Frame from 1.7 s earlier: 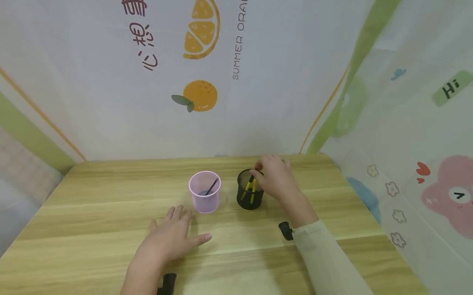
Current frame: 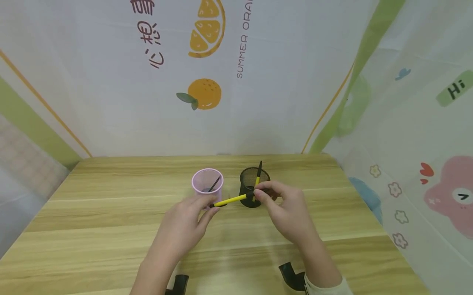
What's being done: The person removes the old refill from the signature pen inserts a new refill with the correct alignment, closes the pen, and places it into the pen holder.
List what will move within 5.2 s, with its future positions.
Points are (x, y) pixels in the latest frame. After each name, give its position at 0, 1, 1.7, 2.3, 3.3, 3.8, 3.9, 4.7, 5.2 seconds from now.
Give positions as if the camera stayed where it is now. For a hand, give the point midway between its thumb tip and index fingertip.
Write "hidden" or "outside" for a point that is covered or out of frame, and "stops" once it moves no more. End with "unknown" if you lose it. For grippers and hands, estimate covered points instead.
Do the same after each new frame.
yellow pen barrel: (228, 201) (227, 207) (226, 212) (226, 215) (227, 216) stops
black pen grip section: (252, 195) (252, 207) (250, 210) (251, 214) (255, 215) (251, 217) (249, 217) (253, 216) (253, 220)
left hand: (215, 207) (212, 209) (210, 215) (211, 219) (219, 218) stops
right hand: (250, 194) (254, 210) (255, 216) (254, 218) (252, 220) (251, 222) (250, 221) (248, 222) (245, 224)

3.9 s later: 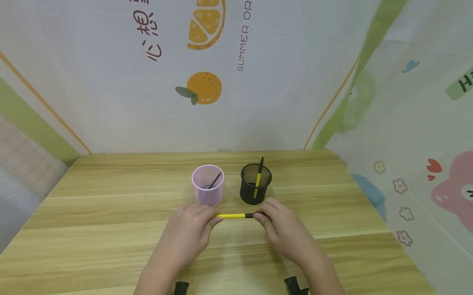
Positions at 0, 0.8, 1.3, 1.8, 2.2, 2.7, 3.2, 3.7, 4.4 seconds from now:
left hand: (215, 221) (218, 218) (217, 219) (223, 227) (224, 223) (226, 226) (227, 223) (222, 222) (218, 221)

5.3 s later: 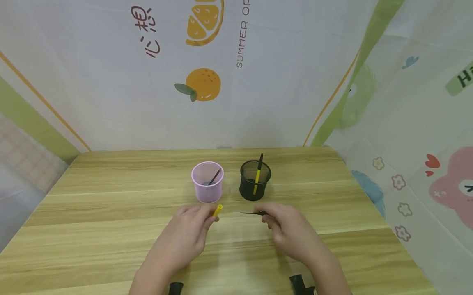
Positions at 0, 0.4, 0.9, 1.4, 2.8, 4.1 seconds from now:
yellow pen barrel: (217, 211) (223, 231) (228, 241) (225, 243) hidden (210, 244)
black pen grip section: (262, 213) (263, 213) (262, 217) (261, 219) (252, 219) (264, 215)
thin black pen refill: (251, 213) (251, 213) (251, 217) (250, 219) (245, 219) (233, 206)
left hand: (212, 219) (216, 237) (220, 246) (215, 244) (238, 220) (218, 212)
right hand: (256, 216) (257, 216) (256, 220) (254, 222) (246, 222) (257, 218)

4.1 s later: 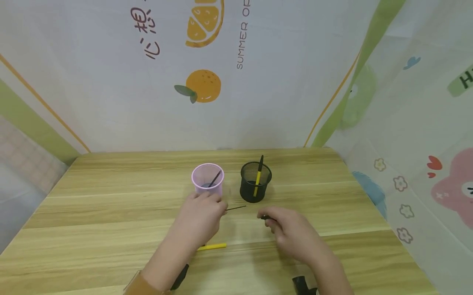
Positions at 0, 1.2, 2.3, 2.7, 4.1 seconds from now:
left hand: (219, 214) (222, 213) (223, 215) (220, 188) (209, 172)
right hand: (258, 221) (257, 219) (255, 226) (253, 227) (250, 227)

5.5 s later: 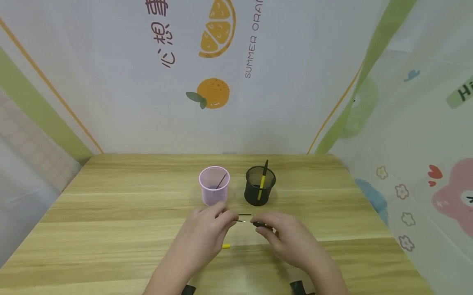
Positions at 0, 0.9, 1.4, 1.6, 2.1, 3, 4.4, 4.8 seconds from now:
yellow pen barrel: (225, 246) hidden hidden hidden hidden (222, 250) (227, 228) (232, 230)
black pen grip section: (262, 225) (261, 229) (261, 237) (261, 237) (256, 242) (260, 234) (264, 230) (260, 230)
thin black pen refill: (238, 220) (244, 226) (245, 233) (246, 234) (243, 238) (246, 228) stops
left hand: (234, 222) (238, 227) (243, 232) (244, 233) (243, 236) (218, 237) (221, 228) (225, 229)
right hand: (250, 227) (250, 230) (248, 239) (248, 240) (243, 247) (247, 235) (252, 230) (247, 232)

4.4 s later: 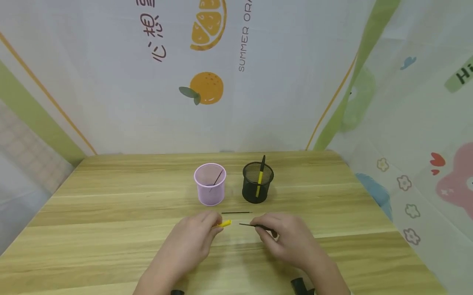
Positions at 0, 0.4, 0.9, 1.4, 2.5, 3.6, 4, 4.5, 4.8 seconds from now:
yellow pen barrel: (223, 224) (228, 227) (234, 225) (233, 197) (230, 200) (220, 200) stops
black pen grip section: (264, 228) (259, 228) (254, 224) (252, 196) (248, 199) (242, 200) stops
left hand: (218, 227) (223, 228) (229, 227) (227, 199) (224, 203) (216, 203) stops
right hand: (250, 228) (246, 230) (242, 225) (240, 199) (236, 200) (247, 204) stops

